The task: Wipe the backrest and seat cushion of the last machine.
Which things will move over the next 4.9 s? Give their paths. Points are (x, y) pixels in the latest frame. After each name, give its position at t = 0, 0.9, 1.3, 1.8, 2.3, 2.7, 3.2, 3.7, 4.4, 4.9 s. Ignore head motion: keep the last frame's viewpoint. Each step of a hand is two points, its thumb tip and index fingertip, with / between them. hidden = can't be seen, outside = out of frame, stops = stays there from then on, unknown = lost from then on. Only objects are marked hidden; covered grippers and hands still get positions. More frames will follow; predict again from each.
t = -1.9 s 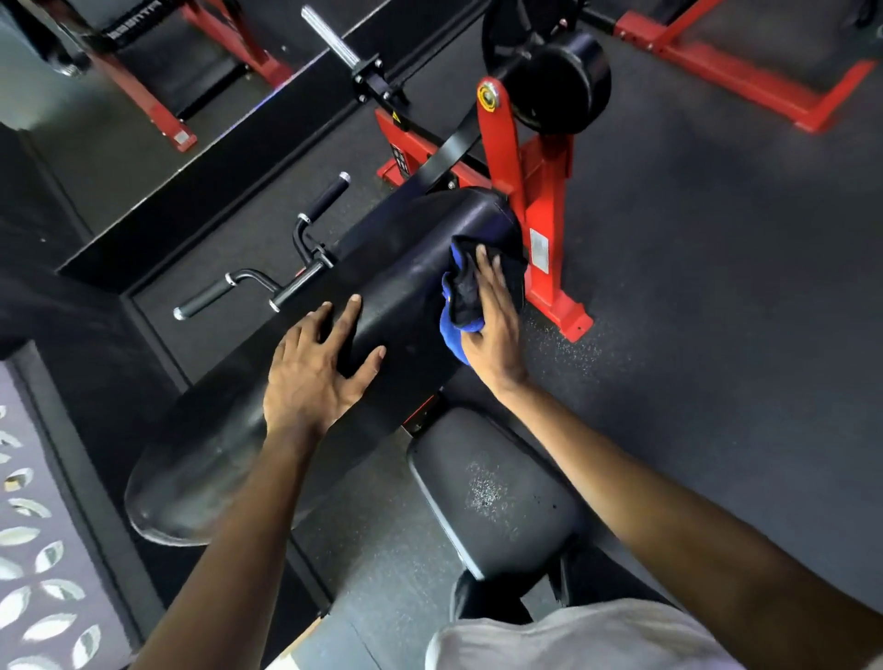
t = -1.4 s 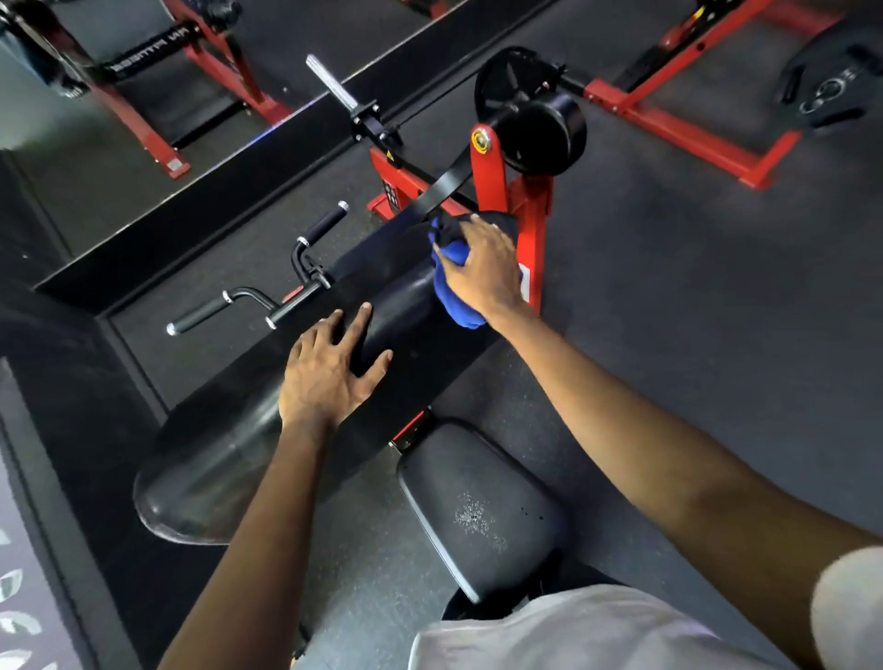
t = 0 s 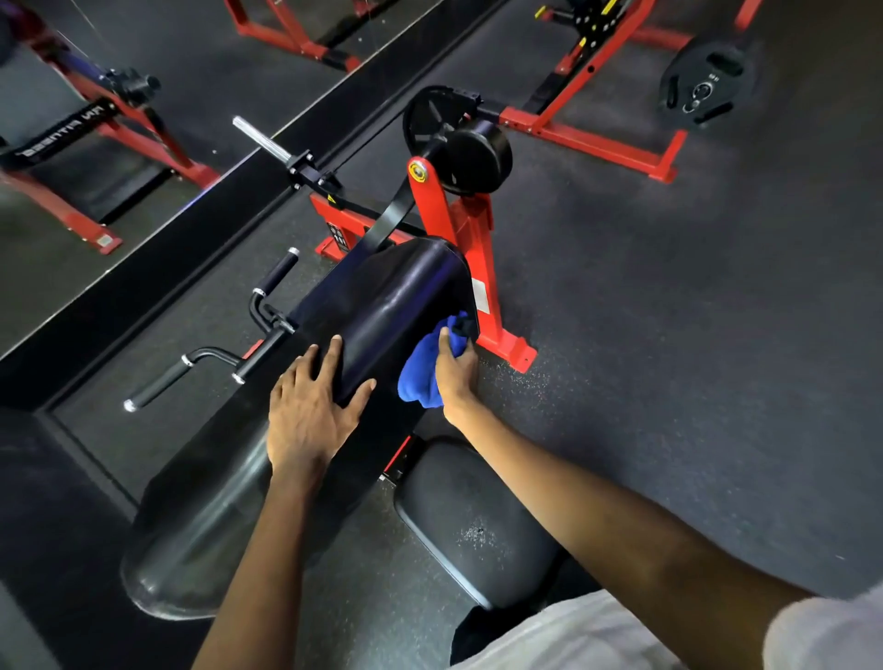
blue and black towel: (429, 362) (446, 283) (457, 305) (452, 313) (454, 356) (479, 321) (482, 314) (480, 259) (443, 257) (418, 252)
left hand: (368, 384)/(330, 341) (387, 340)/(339, 321) (393, 335)/(342, 321) (382, 335)/(342, 320) (390, 328)/(337, 327) (406, 313)/(358, 306) (447, 267)/(407, 253) (419, 282)/(384, 282) (427, 273)/(390, 274) (431, 253)/(394, 261)
right hand: (448, 331)/(453, 323) (453, 289)/(436, 251) (472, 319)/(433, 276) (470, 296)/(471, 295) (459, 380)/(454, 386) (460, 308)/(457, 308) (469, 293)/(470, 305) (467, 243)/(472, 242) (435, 250)/(416, 241) (411, 243)/(398, 244)

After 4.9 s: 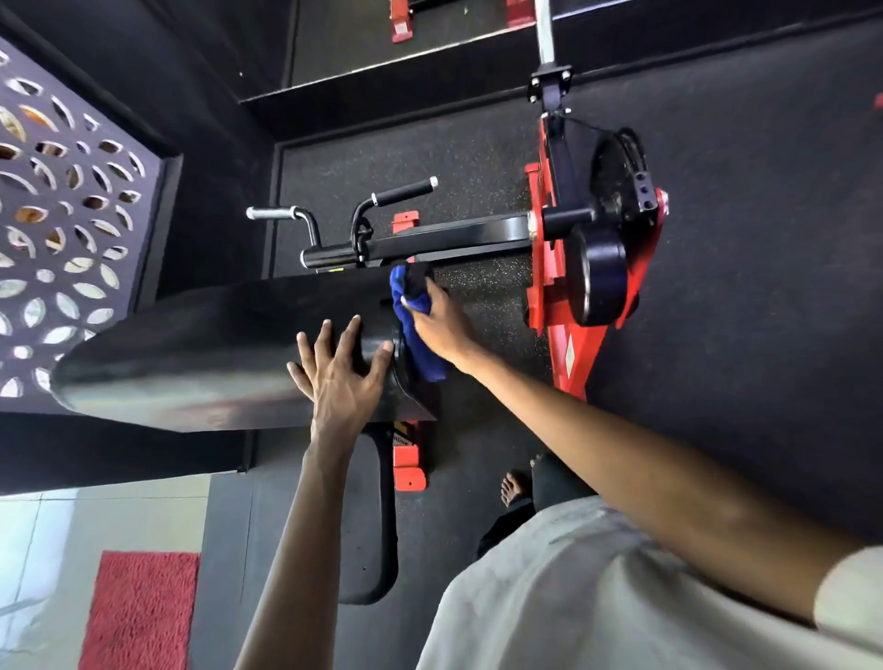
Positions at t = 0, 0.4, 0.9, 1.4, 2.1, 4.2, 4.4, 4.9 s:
blue and black towel: (413, 321) (416, 285) (427, 297) (401, 274) (350, 284) (435, 375) (423, 383) (440, 399)
left hand: (385, 346)/(358, 319) (407, 329)/(370, 311) (406, 322)/(372, 309) (407, 321)/(371, 309) (379, 322)/(329, 317) (375, 392)/(328, 341) (355, 394)/(324, 344) (351, 396)/(323, 348)
right hand: (411, 308)/(404, 296) (408, 276)/(405, 267) (427, 295)/(431, 276) (394, 261)/(397, 256) (337, 287)/(338, 278) (435, 369)/(434, 365) (413, 387)/(434, 374) (439, 382)/(442, 393)

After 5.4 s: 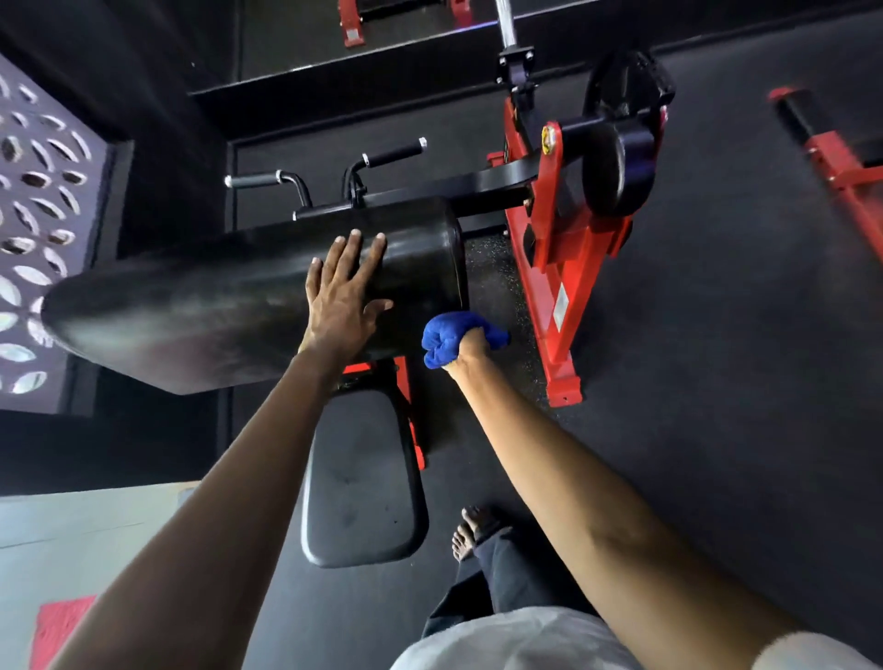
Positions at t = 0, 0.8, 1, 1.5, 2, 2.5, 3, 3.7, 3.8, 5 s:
blue and black towel: (454, 336) (396, 328) (376, 352) (381, 457) (328, 439) (374, 440) (393, 477) (360, 426) (343, 424) (354, 439)
left hand: (385, 304)/(375, 240) (286, 465)/(273, 426) (286, 478)/(274, 440) (323, 505)/(302, 480) (328, 496)/(304, 470) (340, 491)/(308, 468) (343, 490)/(308, 466) (341, 492)/(304, 471) (335, 496)/(302, 479) (317, 525)/(303, 508)
right hand: (458, 338)/(451, 344) (396, 323)/(425, 332) (377, 343)/(407, 347) (373, 457)/(384, 435) (337, 447)/(322, 425) (378, 451)/(378, 419) (394, 476)/(402, 462) (359, 430)/(359, 400) (342, 427)/(340, 399) (350, 438)/(357, 414)

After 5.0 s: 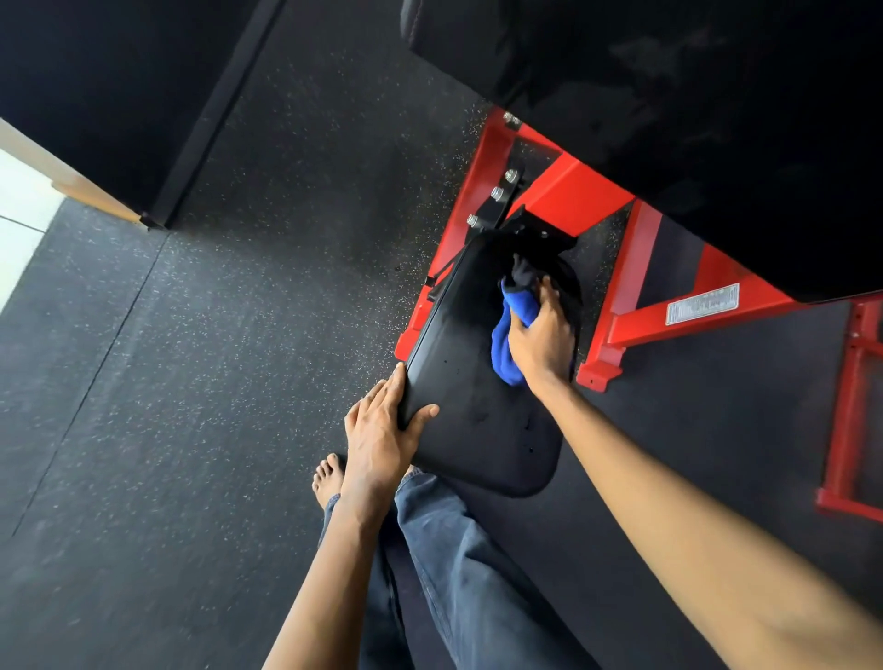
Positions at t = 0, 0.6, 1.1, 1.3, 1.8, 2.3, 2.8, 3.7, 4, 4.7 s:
blue and black towel: (515, 315) (444, 308) (399, 433) (424, 453) (472, 432) (483, 446) (456, 476) (494, 462) (460, 389) (505, 399)
left hand: (437, 404)/(398, 363) (396, 435)/(380, 411) (325, 412)/(332, 399) (368, 406)/(376, 388) (389, 415)/(395, 371) (416, 407)/(406, 360) (418, 408)/(411, 356) (408, 409)/(412, 362) (395, 408)/(405, 369) (423, 412)/(412, 363)
right hand: (516, 310)/(537, 285) (437, 316)/(445, 286) (423, 465)/(386, 424) (465, 486)/(406, 457) (481, 452)/(474, 397) (485, 466)/(493, 424) (445, 491)/(477, 452) (494, 476)/(510, 437) (448, 414)/(461, 361) (482, 432)/(499, 383)

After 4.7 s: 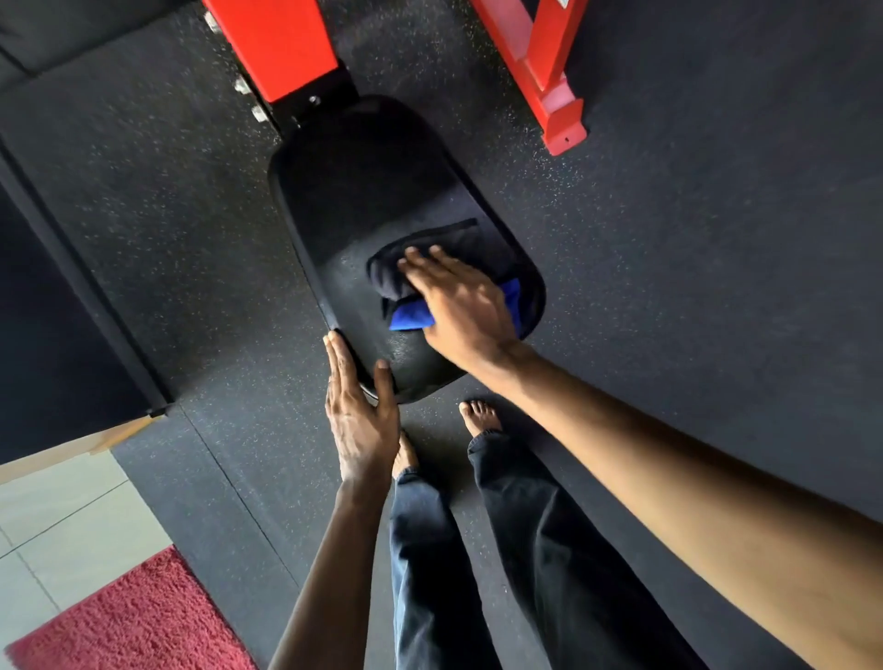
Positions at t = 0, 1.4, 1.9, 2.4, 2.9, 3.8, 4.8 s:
blue and black towel: (430, 276) (497, 270) (460, 212) (438, 184) (387, 150) (314, 196) (368, 374)
left hand: (374, 362)/(332, 335) (395, 334)/(331, 313) (414, 313)/(329, 306) (408, 316)/(324, 303) (407, 314)/(323, 306) (403, 321)/(324, 346) (404, 439)/(392, 427)
right hand: (442, 321)/(411, 271) (510, 272)/(505, 238) (464, 205)/(459, 177) (435, 168)/(428, 137) (387, 141)/(375, 96) (308, 190)/(285, 184) (414, 374)/(378, 399)

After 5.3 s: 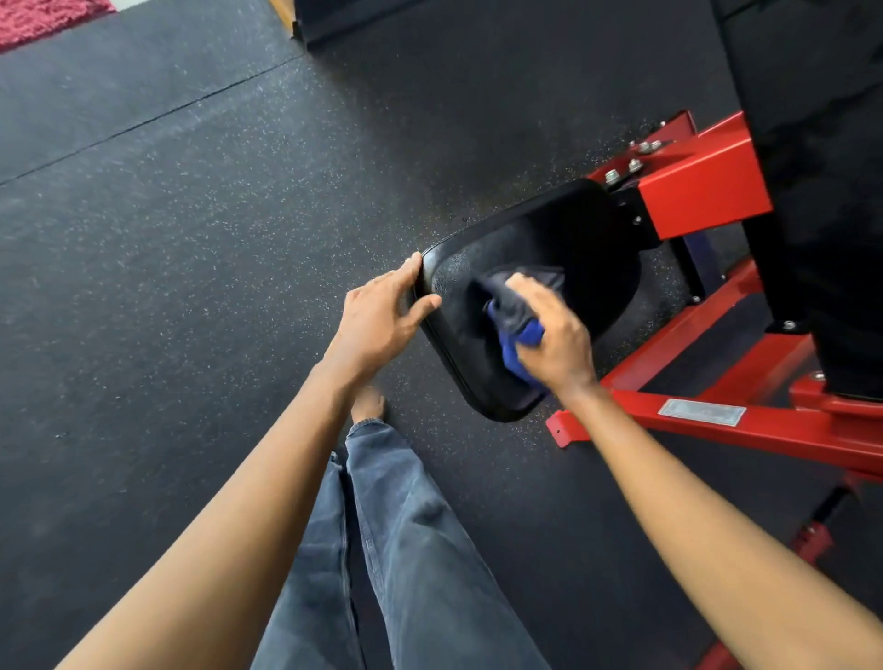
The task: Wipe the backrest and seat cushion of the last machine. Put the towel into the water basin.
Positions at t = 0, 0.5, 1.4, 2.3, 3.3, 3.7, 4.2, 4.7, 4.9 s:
blue and black towel: (517, 315) (547, 335) (578, 406) hidden hidden hidden hidden hidden hidden
left hand: (435, 294)/(417, 250) (452, 319)/(413, 252) (377, 414)/(355, 370) unknown
right hand: (522, 337)/(517, 285) (553, 342)/(568, 297) (570, 387)/(575, 369) unknown

